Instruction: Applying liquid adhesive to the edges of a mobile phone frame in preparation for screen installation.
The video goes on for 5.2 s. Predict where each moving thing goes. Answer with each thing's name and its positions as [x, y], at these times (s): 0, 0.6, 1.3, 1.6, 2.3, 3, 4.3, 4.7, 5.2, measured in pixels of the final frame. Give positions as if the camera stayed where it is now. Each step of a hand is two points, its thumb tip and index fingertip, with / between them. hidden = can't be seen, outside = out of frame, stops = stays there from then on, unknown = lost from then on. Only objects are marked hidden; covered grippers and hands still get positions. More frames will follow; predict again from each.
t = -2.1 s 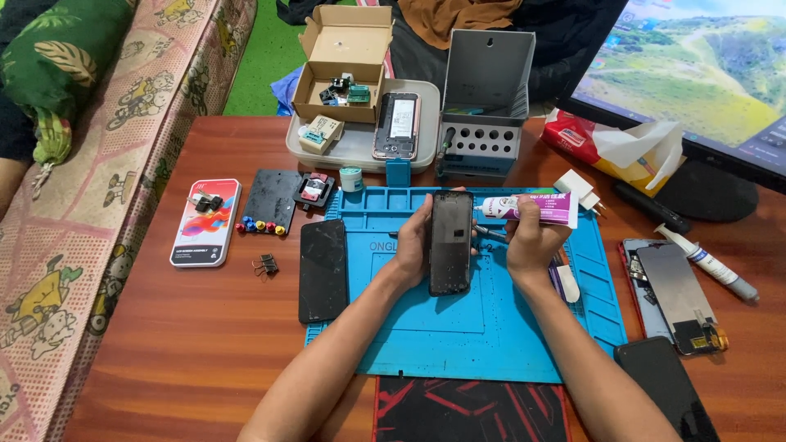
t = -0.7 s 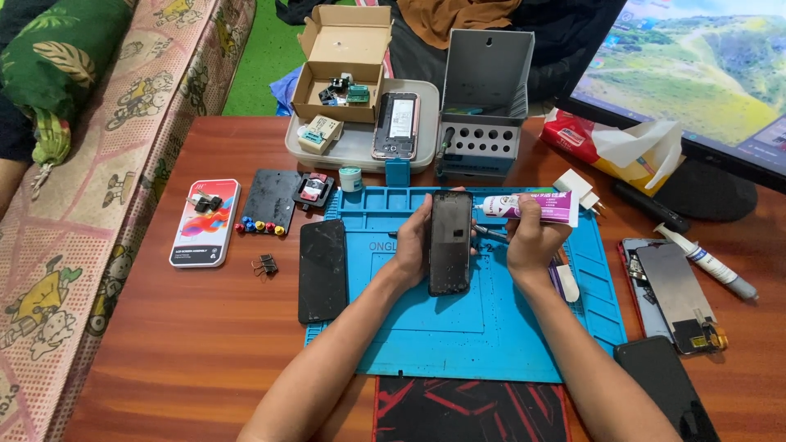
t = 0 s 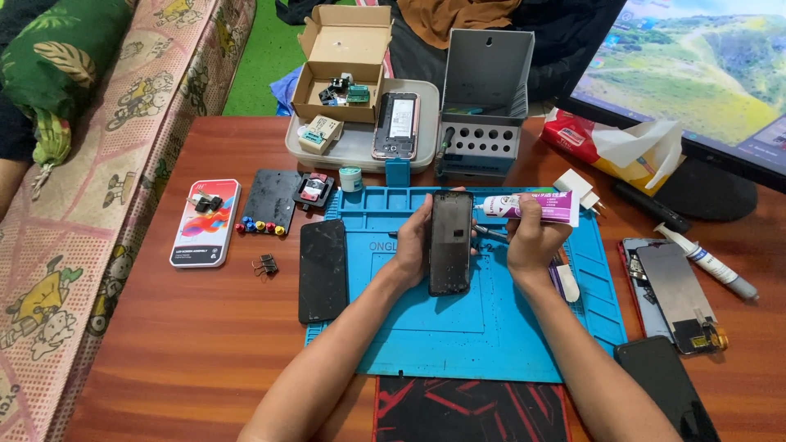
purple and white glue tube: [531, 207] [530, 207] [530, 207] [530, 208] [528, 209] [529, 208] [506, 193] [492, 230] [500, 242]
left hand: [431, 193]/[470, 209] [429, 193]/[470, 208] [430, 194]/[470, 208] [430, 194]/[469, 208] [428, 191]/[470, 206] [428, 193]/[470, 209] [412, 195]/[450, 184] stops
right hand: [527, 191]/[522, 203] [526, 191]/[521, 204] [526, 191]/[521, 203] [525, 192]/[520, 205] [525, 192]/[519, 206] [526, 192]/[522, 202] [516, 180]/[486, 190] [468, 226]/[486, 198] [476, 237]/[493, 209]

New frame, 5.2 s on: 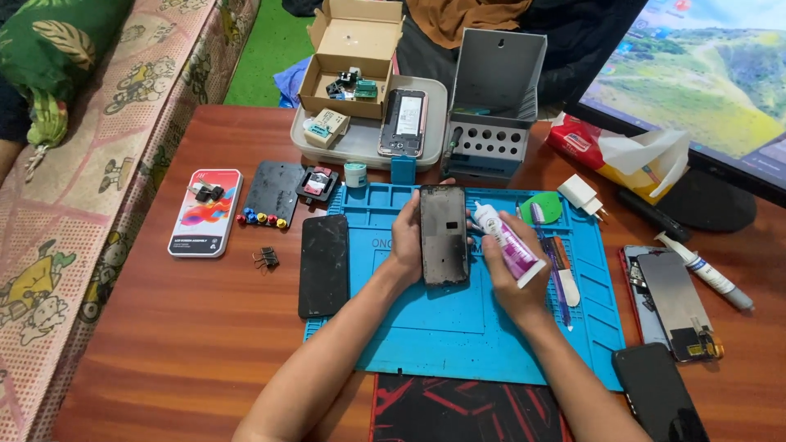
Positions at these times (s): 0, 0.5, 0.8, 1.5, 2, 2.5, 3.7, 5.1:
right hand: [483, 237]/[501, 210] [510, 232]/[507, 214] stops

